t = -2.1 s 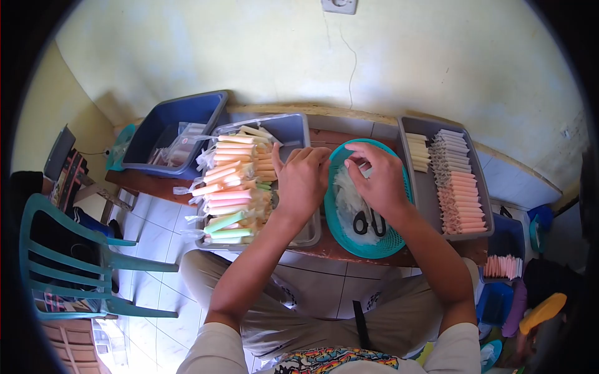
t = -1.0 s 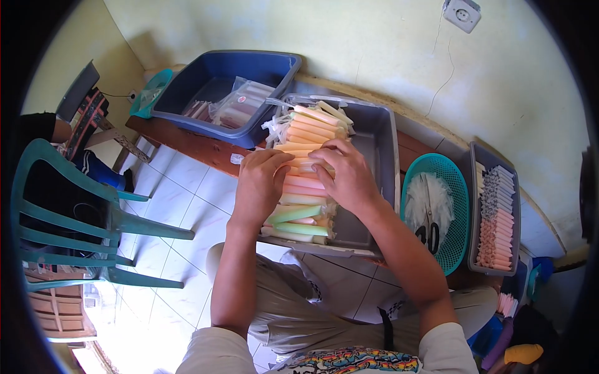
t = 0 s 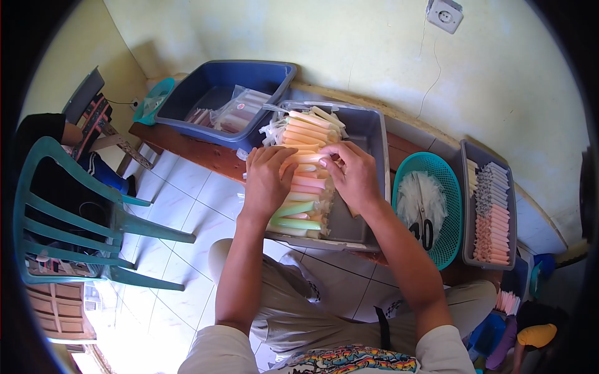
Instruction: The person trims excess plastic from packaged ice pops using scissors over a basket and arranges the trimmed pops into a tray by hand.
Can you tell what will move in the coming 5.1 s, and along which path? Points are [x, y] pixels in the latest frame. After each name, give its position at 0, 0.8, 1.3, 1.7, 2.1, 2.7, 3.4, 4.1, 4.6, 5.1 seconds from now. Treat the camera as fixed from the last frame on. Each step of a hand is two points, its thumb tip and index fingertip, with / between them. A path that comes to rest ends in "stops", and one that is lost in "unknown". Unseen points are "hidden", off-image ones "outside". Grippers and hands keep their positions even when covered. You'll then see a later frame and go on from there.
black-handled scissors: [421, 218] [421, 218] [421, 218] [421, 218] [421, 218] [421, 218] [421, 218] [413, 226] [431, 216] [438, 223]
pale orange ice pop: [308, 158] [330, 157] [347, 157] [387, 163] [435, 177] [438, 197] [428, 194] [427, 194] [422, 185] [417, 177]
left hand: [292, 164]/[293, 150] [305, 158]/[316, 148] [340, 158]/[350, 146] [384, 165]/[383, 140] [424, 186]/[431, 171] [427, 203]/[438, 191] [418, 201]/[428, 189] [415, 198]/[425, 188] [412, 191]/[419, 182] [406, 182]/[413, 172]
right hand: [322, 162]/[326, 153] [343, 162]/[344, 153] [344, 166]/[347, 155] [385, 170]/[389, 159] [435, 184]/[433, 175] [455, 194]/[449, 190] [450, 193]/[447, 187] [411, 235]/[426, 208] [428, 239]/[439, 209] [430, 247]/[446, 209]

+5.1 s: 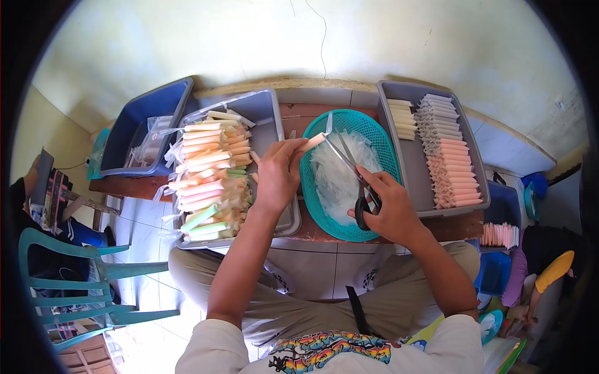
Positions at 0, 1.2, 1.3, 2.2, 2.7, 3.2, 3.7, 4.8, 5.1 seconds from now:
black-handled scissors: [360, 183] [356, 181] [356, 181] [350, 175] [346, 179] [358, 193] stops
pale orange ice pop: [311, 143] [321, 151] [321, 151] [321, 147] [323, 150] [340, 147] [408, 143] [405, 136] [404, 135]
left hand: [300, 152]/[304, 139] [306, 158]/[313, 147] [306, 158]/[312, 148] [306, 157]/[311, 145] [308, 158]/[313, 148] [324, 157]/[326, 145] [404, 150]/[400, 142] [401, 134]/[394, 134] [400, 138]/[388, 134]
right hand: [352, 214]/[359, 166] [345, 208]/[351, 161] [346, 209]/[351, 162] [344, 198]/[350, 163] [353, 194]/[348, 170] [353, 182]/[357, 156] [407, 155]/[406, 140] [411, 137]/[407, 137] [404, 136]/[400, 136]

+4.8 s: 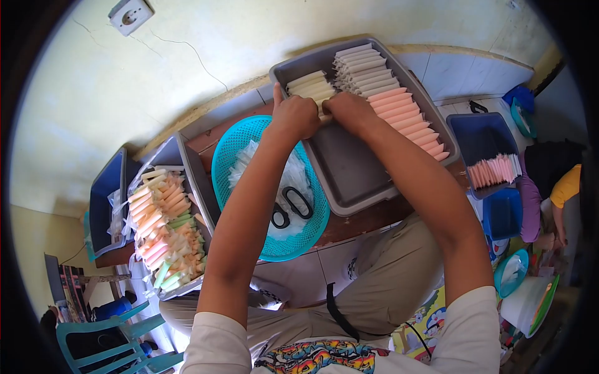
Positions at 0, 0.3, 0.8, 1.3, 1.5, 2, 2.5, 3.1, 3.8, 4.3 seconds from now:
left hand: [315, 115]/[311, 117] [318, 118]/[305, 120] [310, 124]/[304, 123] [312, 117]/[308, 118] [313, 115]/[313, 112] [308, 115]/[308, 105] [263, 186]/[257, 173] [229, 214]/[221, 204] [144, 229]/[140, 222] [144, 235]/[138, 225]
right hand: [333, 111]/[330, 112] [325, 113]/[324, 113] [332, 108]/[332, 109] [335, 105]/[333, 107] [338, 102]/[333, 101] [346, 106]/[343, 92] [286, 185]/[278, 160] [249, 215]/[238, 190] [166, 230]/[152, 210] [155, 226]/[149, 217]

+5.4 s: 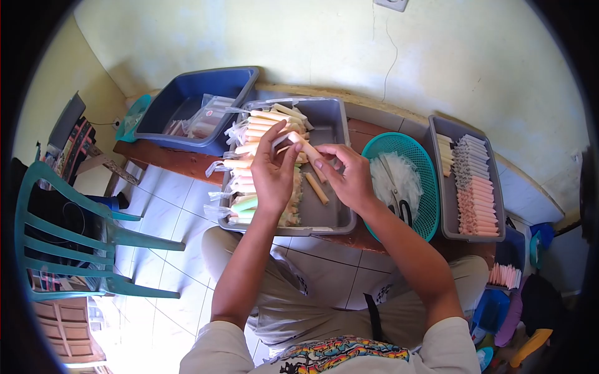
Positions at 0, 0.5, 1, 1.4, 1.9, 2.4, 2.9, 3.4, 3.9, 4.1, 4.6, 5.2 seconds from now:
black-handled scissors: [396, 196] [396, 196] [396, 196] [396, 196] [396, 196] [396, 196] [390, 204] [403, 195] [410, 199] [407, 197] [406, 194] [402, 201]
pale orange ice pop: [308, 152] [382, 156] [411, 171] [403, 177] [401, 172] [396, 167] [393, 167] [387, 159] [374, 146] [380, 153] [384, 158] [383, 162]
left hand: [298, 147]/[286, 124] [382, 161]/[380, 142] [406, 180]/[415, 162] [398, 186]/[409, 169] [394, 182]/[403, 166] [387, 176]/[395, 162] [383, 176]/[391, 162] [377, 168]/[385, 155] [367, 155]/[371, 141] [370, 160]/[376, 147] [373, 167]/[381, 154] [371, 169]/[381, 157]
right hand: [316, 162]/[318, 148] [388, 176]/[387, 165] [422, 171]/[418, 164] [415, 173]/[410, 171] [421, 168]/[414, 167] [405, 189]/[407, 178] [388, 219]/[398, 194] [402, 215]/[407, 184] [400, 223]/[410, 180] [395, 219]/[406, 175] [395, 213]/[407, 175] [395, 213]/[400, 184]

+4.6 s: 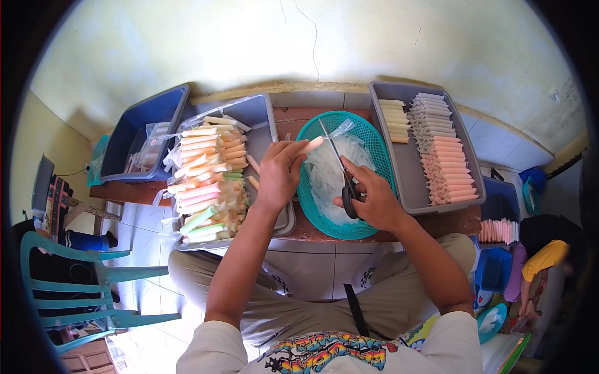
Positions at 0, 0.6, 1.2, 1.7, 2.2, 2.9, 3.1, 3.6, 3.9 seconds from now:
black-handled scissors: [345, 179] [344, 186] [344, 186] [344, 178] [341, 182] [365, 199] stops
pale orange ice pop: [312, 145] [312, 149] [311, 151] [313, 147] [319, 150] [339, 135] [381, 129] [412, 123] [407, 126]
left hand: [302, 158]/[306, 142] [301, 160]/[308, 145] [299, 160]/[306, 148] [300, 158]/[306, 142] [306, 160]/[311, 141] [339, 149]/[335, 110] [382, 137]/[382, 96] [404, 125]/[401, 115] [398, 125]/[397, 118]
right hand: [333, 203]/[343, 157] [335, 202]/[339, 168] [336, 199]/[336, 170] [334, 200]/[346, 162] [343, 202]/[343, 169] [367, 177]/[369, 147] [396, 155]/[398, 130] [422, 129]/[421, 121] [417, 130]/[414, 126]

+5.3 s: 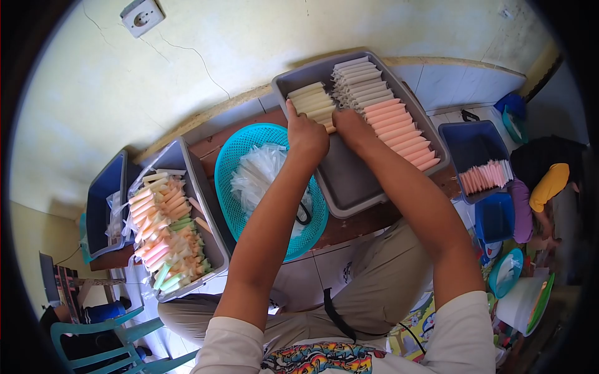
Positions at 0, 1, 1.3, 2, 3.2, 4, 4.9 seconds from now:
pale orange ice pop: [330, 128] [334, 129] [332, 131] hidden [308, 143] stops
pale orange ice pop: hidden hidden hidden hidden [150, 236] [149, 233] [159, 217]
left hand: [316, 137]/[310, 137] [317, 128]/[316, 127] [318, 125]/[324, 114] [263, 164]/[268, 150] [146, 241]/[141, 230] [144, 241]/[141, 235] [151, 227]/[144, 220]
right hand: [337, 119]/[337, 123] [340, 132]/[335, 117] [341, 125]/[340, 106] [295, 155]/[284, 133] [161, 241]/[149, 229] [162, 229]/[155, 224] [174, 216]/[166, 209]

